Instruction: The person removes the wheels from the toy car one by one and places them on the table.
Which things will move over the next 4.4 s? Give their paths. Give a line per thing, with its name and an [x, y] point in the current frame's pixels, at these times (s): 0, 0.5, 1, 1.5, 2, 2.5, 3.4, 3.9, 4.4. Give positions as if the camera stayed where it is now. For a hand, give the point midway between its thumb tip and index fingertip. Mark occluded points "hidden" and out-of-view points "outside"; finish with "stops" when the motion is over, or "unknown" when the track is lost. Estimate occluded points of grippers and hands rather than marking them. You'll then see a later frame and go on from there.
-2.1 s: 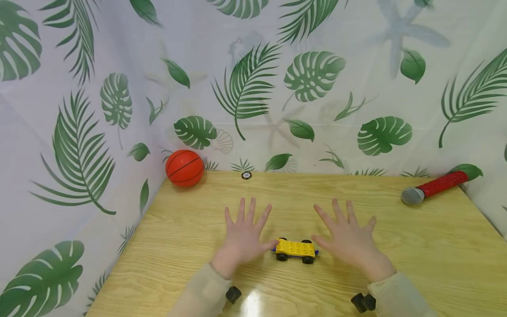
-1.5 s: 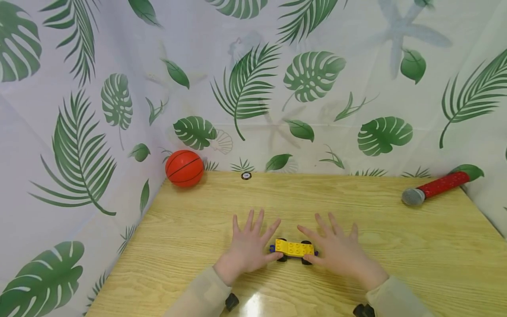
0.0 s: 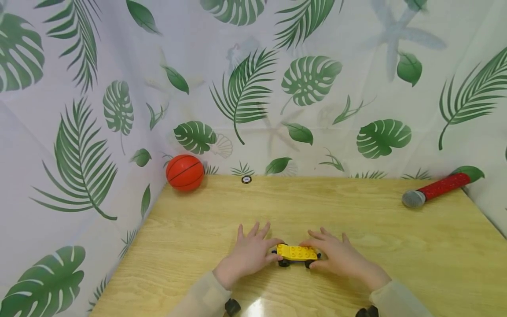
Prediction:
yellow and blue toy car: [297, 253] [298, 245] [300, 233] [297, 224] [295, 219] [292, 213] [289, 211] [290, 209] [291, 208]
black toy wheel: hidden hidden hidden [310, 217] [308, 210] [307, 205] [304, 206] [306, 205] [309, 204]
black toy wheel: [284, 244] [284, 234] [285, 222] [283, 215] [281, 208] [278, 202] [275, 198] [278, 194] [280, 191]
left hand: [288, 241] [290, 233] [290, 220] [287, 215] [284, 209] [281, 202] [277, 198] [278, 197] [279, 195]
right hand: [308, 247] [310, 240] [312, 229] [308, 221] [310, 212] [307, 207] stops

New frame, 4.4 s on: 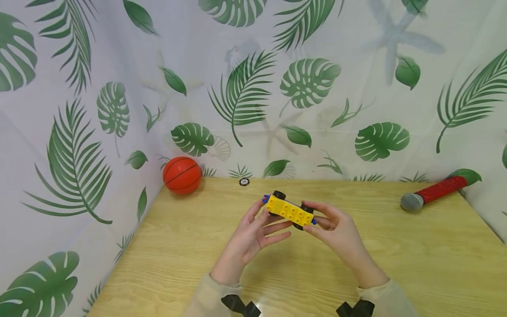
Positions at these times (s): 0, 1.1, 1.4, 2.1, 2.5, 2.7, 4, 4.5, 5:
yellow and blue toy car: [290, 211] [281, 214] [279, 215] [280, 217] [281, 220] [281, 221] [284, 228] stops
black toy wheel: [307, 208] [300, 216] [298, 217] [297, 224] [298, 228] [298, 229] [298, 239] [299, 242] [300, 243]
black toy wheel: [279, 195] [275, 198] [274, 200] [277, 204] [280, 208] [281, 209] [284, 215] stops
left hand: [278, 198] [278, 199] [277, 198] [279, 200] [281, 204] [281, 204] [288, 210] [290, 211] [292, 214]
right hand: [307, 209] [303, 212] [301, 213] [298, 216] [298, 220] [297, 220] [298, 234] [302, 239] [302, 240]

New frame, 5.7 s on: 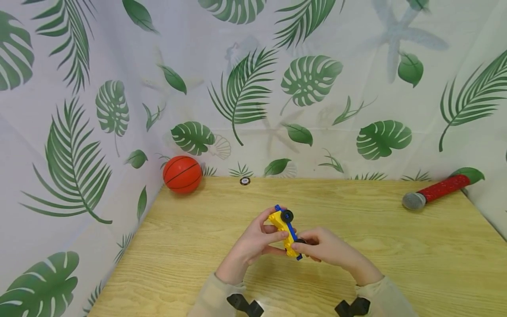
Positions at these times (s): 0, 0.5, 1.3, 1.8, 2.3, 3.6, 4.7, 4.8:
yellow and blue toy car: [288, 232] [286, 229] [285, 224] [285, 226] [283, 225] [279, 226] stops
black toy wheel: [300, 243] [301, 238] [304, 233] [309, 227] [308, 225] [313, 223] [317, 226] [317, 226]
black toy wheel: [287, 216] [284, 212] [284, 209] [282, 209] [279, 209] [275, 209] stops
left hand: [292, 214] [289, 211] [288, 209] [288, 210] [286, 209] [281, 209] stops
right hand: [298, 241] [297, 237] [305, 233] [312, 224] [308, 219] [313, 215] [317, 220] [317, 220]

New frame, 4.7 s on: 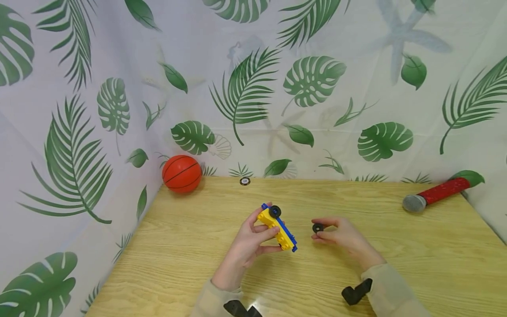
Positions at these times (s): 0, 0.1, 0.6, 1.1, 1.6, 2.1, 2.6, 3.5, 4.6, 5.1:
yellow and blue toy car: [278, 228] [279, 228] [278, 227] [278, 227] [277, 227] [276, 226] [278, 226] [283, 227] [287, 234] [288, 235]
black toy wheel: [275, 211] [275, 212] [275, 211] [275, 212] [274, 211] [273, 210] [275, 209] [283, 212] [293, 220] [295, 221]
left hand: [282, 210] [282, 211] [281, 210] [281, 211] [280, 210] [277, 210] [279, 211] [283, 211] [290, 216] [291, 217]
right hand: [318, 221] [317, 222] [318, 223] [317, 224] [317, 224] [317, 213] [314, 205] [304, 201] [297, 209] [297, 210]

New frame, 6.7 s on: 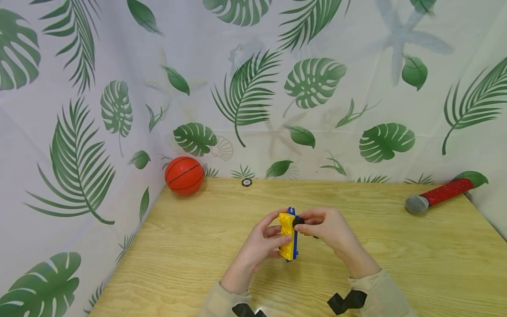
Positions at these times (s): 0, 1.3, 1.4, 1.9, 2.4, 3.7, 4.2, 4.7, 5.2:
yellow and blue toy car: [289, 235] [289, 237] [289, 237] [290, 236] [285, 232] [272, 221] stops
black toy wheel: [299, 222] [298, 224] [298, 224] [301, 223] [301, 221] [328, 216] [338, 216] [341, 218] [341, 225]
left hand: [294, 216] [295, 218] [295, 218] [297, 218] [292, 214] [276, 206] stops
right hand: [300, 215] [301, 218] [301, 218] [303, 217] [305, 216] [327, 207] [338, 208] [343, 211] [342, 217]

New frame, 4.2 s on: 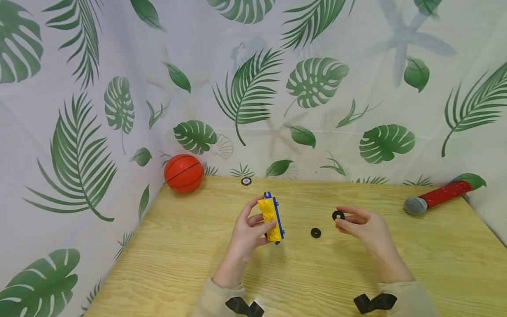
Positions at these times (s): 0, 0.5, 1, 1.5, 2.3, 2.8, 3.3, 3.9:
black toy wheel: [338, 216] [341, 219] [341, 225] [337, 230] [336, 233] stops
right hand: [338, 208] [343, 211] [341, 217] [337, 224] [338, 227] [339, 227] [342, 219] [335, 203]

